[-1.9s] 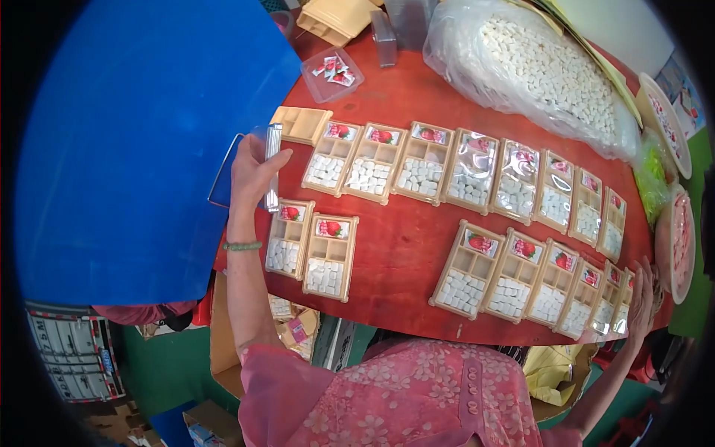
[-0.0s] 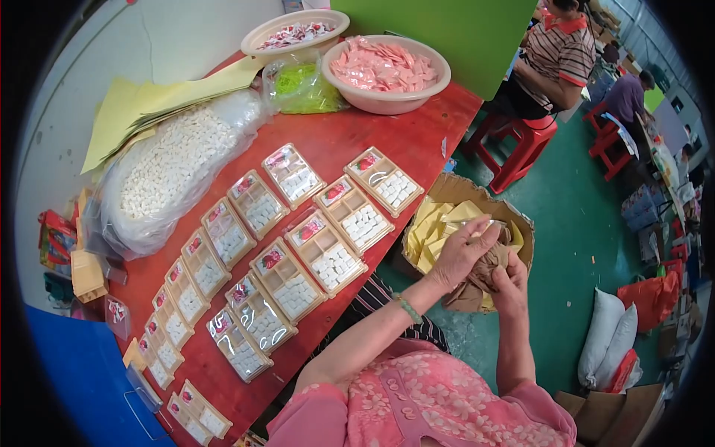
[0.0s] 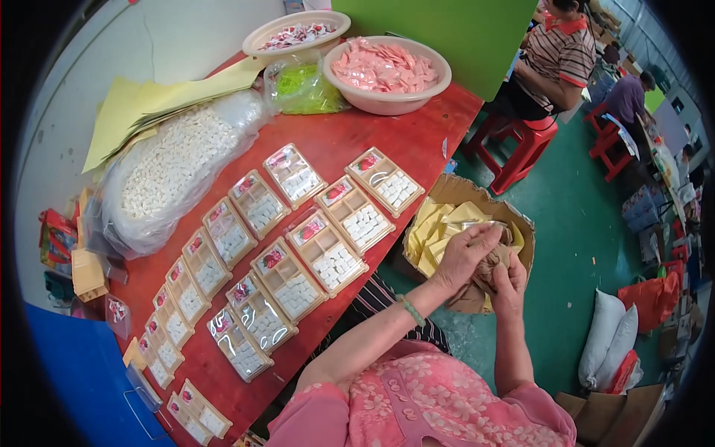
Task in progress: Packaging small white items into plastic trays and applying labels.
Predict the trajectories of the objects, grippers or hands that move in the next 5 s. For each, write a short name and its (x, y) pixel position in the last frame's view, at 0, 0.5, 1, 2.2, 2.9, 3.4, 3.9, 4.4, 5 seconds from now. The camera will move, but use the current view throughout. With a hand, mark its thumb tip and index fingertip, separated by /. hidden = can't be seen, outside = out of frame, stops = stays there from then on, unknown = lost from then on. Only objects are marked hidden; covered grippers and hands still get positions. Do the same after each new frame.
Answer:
brown cloth rag: (483, 274) (474, 247) (485, 236) (404, 130) stops
left hand: (494, 236)/(489, 225) (470, 237)/(481, 242) (480, 244)/(484, 232) (418, 311)/(422, 299) (419, 319)/(423, 306) (420, 320)/(424, 308) (417, 317)/(417, 306) (398, 322)/(392, 292) (385, 269)/(369, 235)
right hand: (498, 256)/(490, 253) (473, 266)/(482, 239) (501, 253)/(504, 240) (455, 159)/(456, 154) (453, 158)/(458, 158) (453, 154)/(457, 154) (453, 196)/(452, 197) (429, 211)/(433, 189) (387, 215)/(386, 183)

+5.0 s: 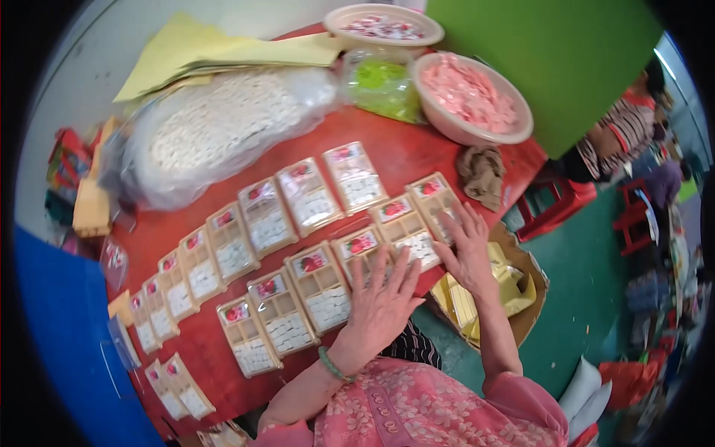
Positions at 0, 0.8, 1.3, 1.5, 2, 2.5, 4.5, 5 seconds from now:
clear plastic tray lid: hidden (349, 233) (464, 237) (476, 232) (462, 241) (463, 236) (469, 244) (439, 267)
left hand: (420, 301)/(416, 264) (425, 294)/(411, 251) (402, 309)/(385, 268) (361, 301)/(340, 274) (201, 326)/(201, 325) (126, 213)/(105, 220) (106, 214)/(109, 206) (103, 287)/(99, 278)
right hand: (435, 247)/(443, 215) (440, 231)/(440, 200) (474, 199)/(469, 185) (482, 184)/(481, 172) (446, 147)/(439, 144) (483, 191)/(478, 183) (500, 233)/(499, 221) (457, 220)/(451, 216)

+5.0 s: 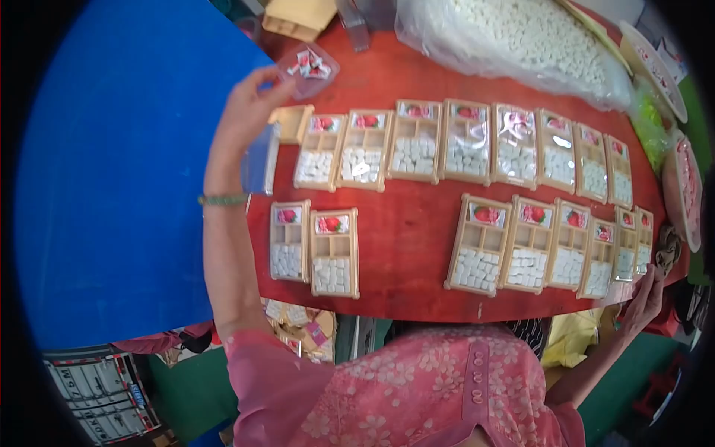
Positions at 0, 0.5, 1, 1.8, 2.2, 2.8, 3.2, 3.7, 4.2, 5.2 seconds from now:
left hand: (293, 84)/(282, 73) (321, 84)/(308, 69) (440, 71)/(433, 43) (505, 134)/(509, 86) (522, 348)/(551, 331) (498, 321)/(506, 308) (511, 265)/(507, 256) (514, 230)/(508, 224) (494, 233)/(503, 217) (562, 197)/(566, 189)
right hand: (651, 272)/(648, 265) (644, 267)/(636, 270) (649, 287)/(644, 292) (589, 345)/(585, 347) (577, 320)/(570, 322) (593, 300)/(587, 302) (536, 279)/(536, 281) (567, 305)/(569, 296) (567, 305)/(567, 292) (566, 306)/(566, 300)

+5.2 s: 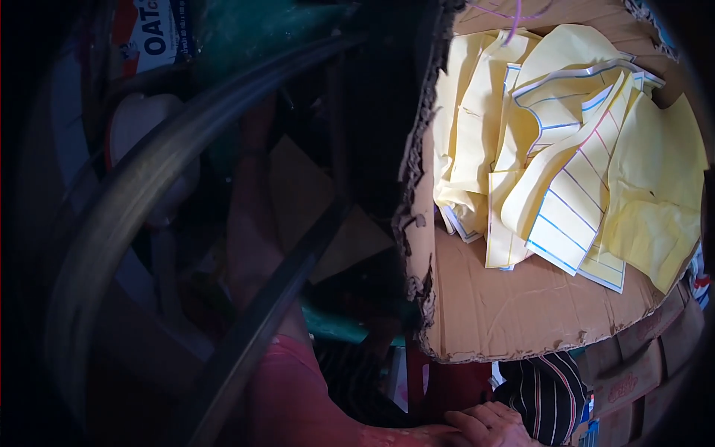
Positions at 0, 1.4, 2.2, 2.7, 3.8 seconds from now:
yellow-backed sticker sheet: (324, 212) (318, 255) (367, 413) (398, 414) (425, 399)
left hand: (266, 96)/(250, 86) (288, 240)/(287, 233) outside outside outside
right hand: (451, 442)/(453, 415) outside (473, 413)/(458, 407) (459, 428)/(439, 427) (406, 421)/(395, 404)

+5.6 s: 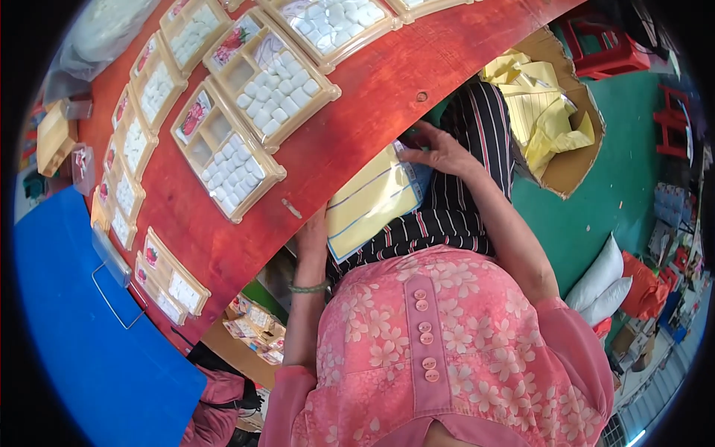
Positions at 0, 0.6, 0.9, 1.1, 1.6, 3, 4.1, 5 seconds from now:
yellow-backed sticker sheet: (374, 201) (380, 195) (377, 199) (385, 198) (379, 199) (384, 205) (396, 172) (398, 167)
left hand: (315, 190)/(305, 178) (354, 200)/(353, 188) (335, 190)/(334, 186) (347, 192)/(347, 188) (359, 201)/(359, 189) (352, 201)/(360, 197) (367, 199)/(365, 203) (366, 197)/(364, 201)
right hand: (401, 155)/(410, 120) (367, 183)/(387, 121) (373, 186)/(387, 139) (386, 185)/(402, 135) (378, 199)/(372, 176) (375, 204)/(370, 186) (384, 205)/(381, 194) (383, 198)/(378, 190)

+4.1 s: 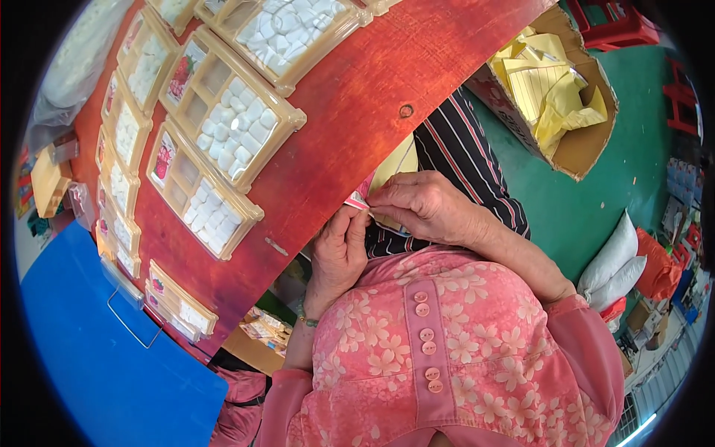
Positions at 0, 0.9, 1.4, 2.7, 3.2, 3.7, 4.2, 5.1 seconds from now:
yellow-backed sticker sheet: (391, 179) (393, 173) (392, 169) (395, 173) (390, 187) (388, 196) (383, 186) (373, 176)
long label strip: (356, 201) (356, 201) (356, 200) hidden hidden (422, 140) (578, 85) (629, 121)
left hand: (362, 212)/(362, 215) (361, 209)/(360, 213) (361, 209)/(362, 213) (350, 199)/(344, 179) (350, 198)/(346, 183) (333, 205)/(322, 190) (325, 200)/(320, 188) (319, 190)/(324, 195)
right hand: (380, 218)/(377, 206) (380, 209)/(374, 200) (380, 210)/(376, 200) (377, 210)/(378, 193) (368, 212)/(370, 190) (441, 152)/(442, 152) (629, 141)/(622, 130) (655, 171)/(649, 169)

